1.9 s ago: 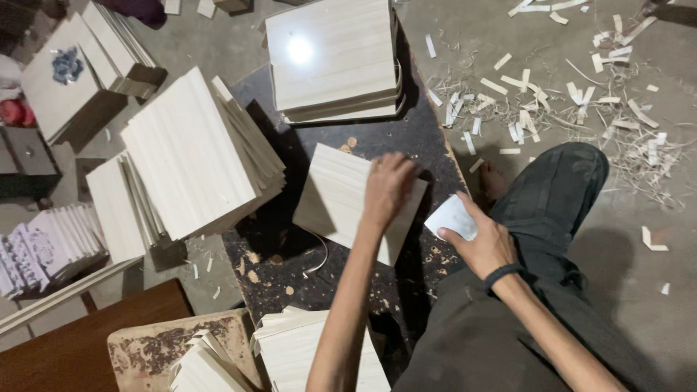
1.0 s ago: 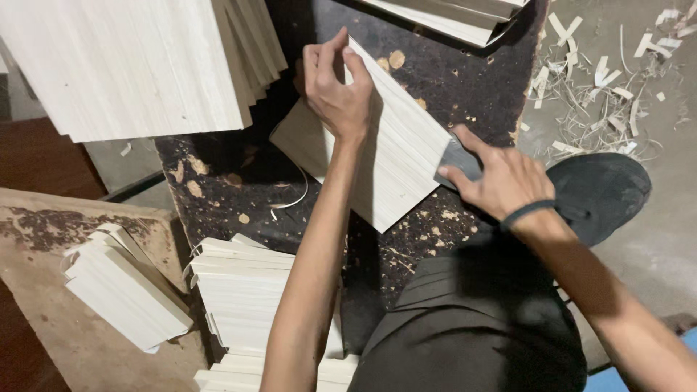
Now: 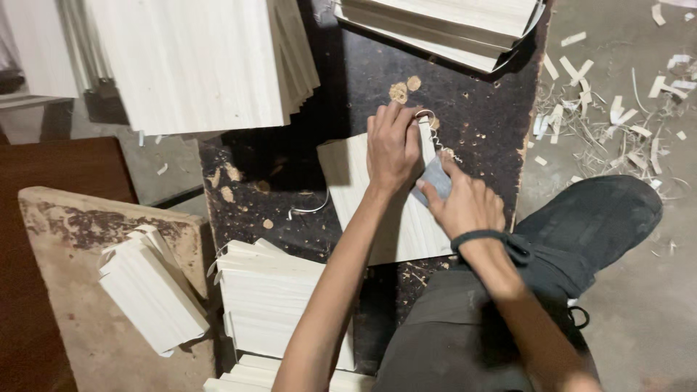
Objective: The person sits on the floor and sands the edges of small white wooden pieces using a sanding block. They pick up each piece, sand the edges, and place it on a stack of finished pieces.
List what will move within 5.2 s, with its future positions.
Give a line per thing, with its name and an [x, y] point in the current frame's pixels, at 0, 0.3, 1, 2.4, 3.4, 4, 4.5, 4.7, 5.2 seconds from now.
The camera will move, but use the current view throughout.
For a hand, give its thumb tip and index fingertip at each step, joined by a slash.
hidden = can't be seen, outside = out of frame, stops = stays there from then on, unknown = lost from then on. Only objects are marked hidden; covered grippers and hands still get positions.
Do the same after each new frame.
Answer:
light wooden panel: [387, 194] [389, 194] [359, 200] [356, 219] [362, 225] [365, 234] [371, 239] [369, 238] [392, 253]
metal scraper with black handle: [433, 182] [439, 168] [448, 305] [455, 227] [481, 170] [440, 199] [452, 231] [445, 228] [481, 271]
left hand: [412, 126]/[417, 112] [421, 106]/[415, 93] [419, 285]/[445, 265] [413, 156]/[405, 119] [427, 242]/[436, 234] [402, 229]/[398, 229] [435, 235]/[427, 221] [445, 255]/[423, 227] [453, 240]/[424, 231]
right hand: [421, 184]/[440, 150] [432, 164]/[453, 134] [451, 339]/[436, 258] [445, 157]/[434, 191] [452, 197]/[492, 159] [425, 224]/[442, 186] [434, 253]/[457, 220] [437, 259]/[456, 224] [458, 294]/[484, 253]

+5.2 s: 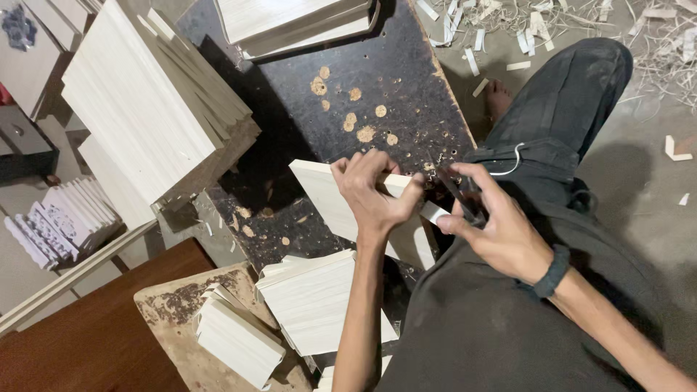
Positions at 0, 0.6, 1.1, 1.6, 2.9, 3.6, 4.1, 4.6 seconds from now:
light wooden panel: [365, 212] [316, 194] [334, 189] [349, 188] [346, 170] [349, 181] [167, 195] [124, 121]
metal scraper with black handle: [457, 194] [454, 162] [493, 114] [420, 174] [411, 116] [431, 122] [440, 121] [437, 125]
left hand: [410, 177]/[386, 182] [364, 140]/[351, 143] [406, 138]/[390, 143] [302, 141]/[282, 135] [311, 101]/[298, 98] [325, 146]/[292, 132] [144, 283]/[110, 279] [240, 217]/[188, 202]
right hand: [444, 223]/[454, 176] [451, 165]/[451, 145] [479, 146]/[515, 87] [418, 186]/[419, 137] [398, 155]/[416, 69] [427, 149]/[446, 89] [445, 145]/[457, 91] [444, 149]/[451, 94]

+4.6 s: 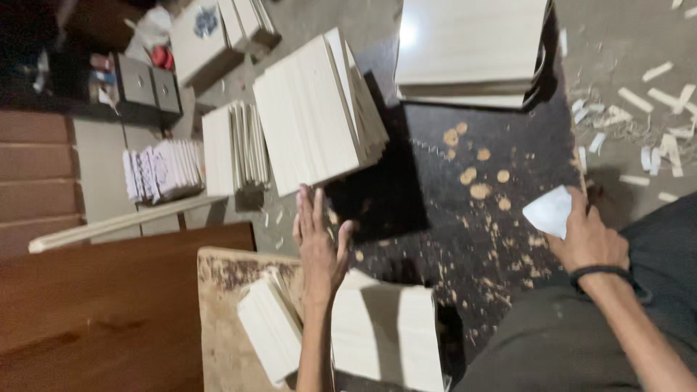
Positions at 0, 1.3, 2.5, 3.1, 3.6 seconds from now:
metal scraper with black handle: [549, 212] [541, 216] [569, 211] [545, 263] [556, 272]
light wooden panel with untrimmed edging: [383, 332] [387, 339] [445, 244] [456, 239] [456, 239]
left hand: [347, 224]/[313, 196] [340, 288]/[316, 299] [388, 164]/[376, 173] [402, 179]/[384, 178] [409, 191]/[405, 191]
right hand: [548, 237]/[574, 190] [542, 238]/[565, 191] [548, 227]/[594, 190] [576, 251]/[537, 273] [583, 258]/[547, 283]

